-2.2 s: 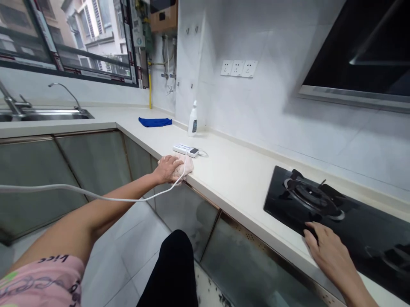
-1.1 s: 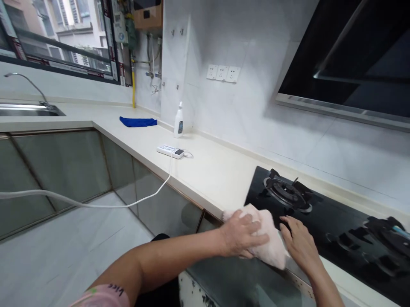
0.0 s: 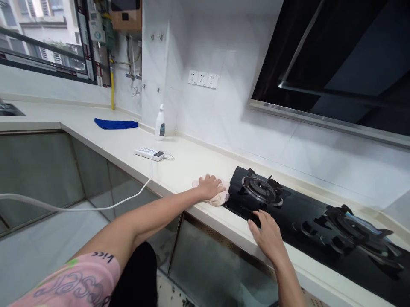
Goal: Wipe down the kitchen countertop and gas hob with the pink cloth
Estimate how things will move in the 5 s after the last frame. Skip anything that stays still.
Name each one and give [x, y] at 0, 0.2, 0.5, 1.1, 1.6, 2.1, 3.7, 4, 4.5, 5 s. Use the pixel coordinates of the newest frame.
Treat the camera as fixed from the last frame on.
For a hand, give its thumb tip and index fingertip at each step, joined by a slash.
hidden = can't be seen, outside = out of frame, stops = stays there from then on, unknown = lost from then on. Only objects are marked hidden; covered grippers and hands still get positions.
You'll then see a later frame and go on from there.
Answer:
pink cloth: [217, 193] [215, 205] [218, 216] [237, 204] [218, 192] [266, 223] [298, 202] [333, 224] [390, 274] [352, 259]
left hand: [226, 189]/[221, 186] [224, 201]/[219, 196] [225, 206]/[221, 206] [227, 191]/[229, 185] [204, 185]/[204, 181] [206, 190]/[204, 185] [203, 189]/[201, 186] stops
right hand: [252, 220]/[253, 213] [252, 220]/[253, 213] [252, 219]/[252, 213] [248, 201]/[250, 194] [222, 200]/[221, 192] [273, 235]/[279, 231] [299, 206]/[301, 203] [338, 229]/[336, 227] [388, 273]/[399, 279] unknown

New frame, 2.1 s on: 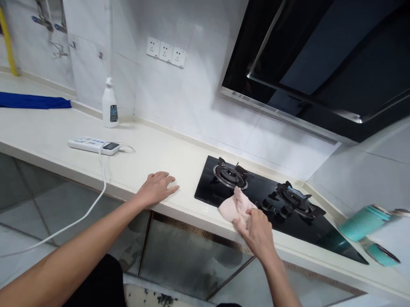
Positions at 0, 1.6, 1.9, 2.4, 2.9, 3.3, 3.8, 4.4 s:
pink cloth: [236, 208] [258, 184] [281, 198] [311, 225] [292, 222] [276, 219] [178, 200] [304, 238]
right hand: [241, 218]/[246, 213] [259, 187]/[260, 185] [284, 201]/[282, 200] [309, 225]/[314, 227] unknown

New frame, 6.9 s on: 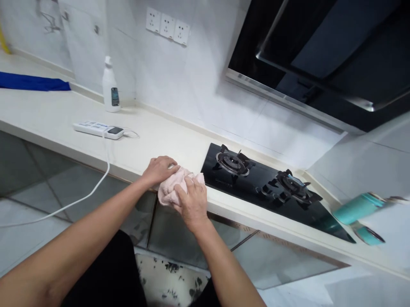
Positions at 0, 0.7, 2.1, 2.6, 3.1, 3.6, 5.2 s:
pink cloth: [177, 188] [295, 230] [204, 200] [203, 193] [188, 183] [218, 193] [194, 144]
left hand: [178, 167]/[177, 166] [177, 165]/[174, 164] [185, 177]/[186, 172] [192, 165]/[194, 165] [192, 186]/[192, 173] [232, 195]/[230, 183] [202, 144]/[198, 141]
right hand: [174, 203]/[175, 186] [298, 244]/[302, 229] [197, 191]/[208, 186] [205, 170]/[209, 173] [231, 190]/[231, 192] [236, 197]/[237, 194] unknown

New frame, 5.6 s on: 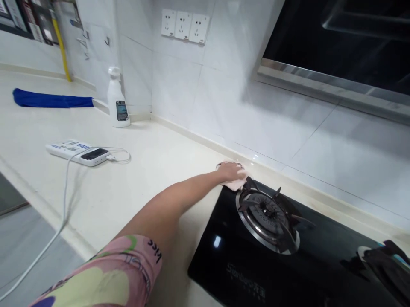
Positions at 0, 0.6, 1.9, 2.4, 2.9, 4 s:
pink cloth: [212, 178] [224, 200] outside [108, 236] [86, 207] outside

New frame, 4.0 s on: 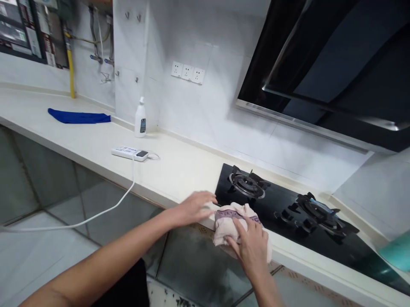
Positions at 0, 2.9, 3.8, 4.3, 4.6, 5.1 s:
pink cloth: [236, 227] hidden [189, 239] [222, 253] [283, 282] outside
left hand: [212, 212]/[217, 204] [188, 185]/[185, 185] [188, 186]/[186, 187] [187, 185]/[183, 186] [186, 185]/[182, 184] [185, 183]/[179, 182]

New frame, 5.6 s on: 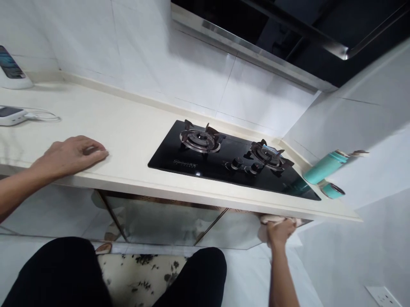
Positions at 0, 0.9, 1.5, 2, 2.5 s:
pink cloth: [277, 220] [274, 192] [287, 189] [211, 186] [130, 167]
right hand: [262, 219]/[275, 212] [294, 184]/[295, 183] [275, 178]/[277, 176] [206, 188]/[209, 174] [118, 169]/[119, 155]

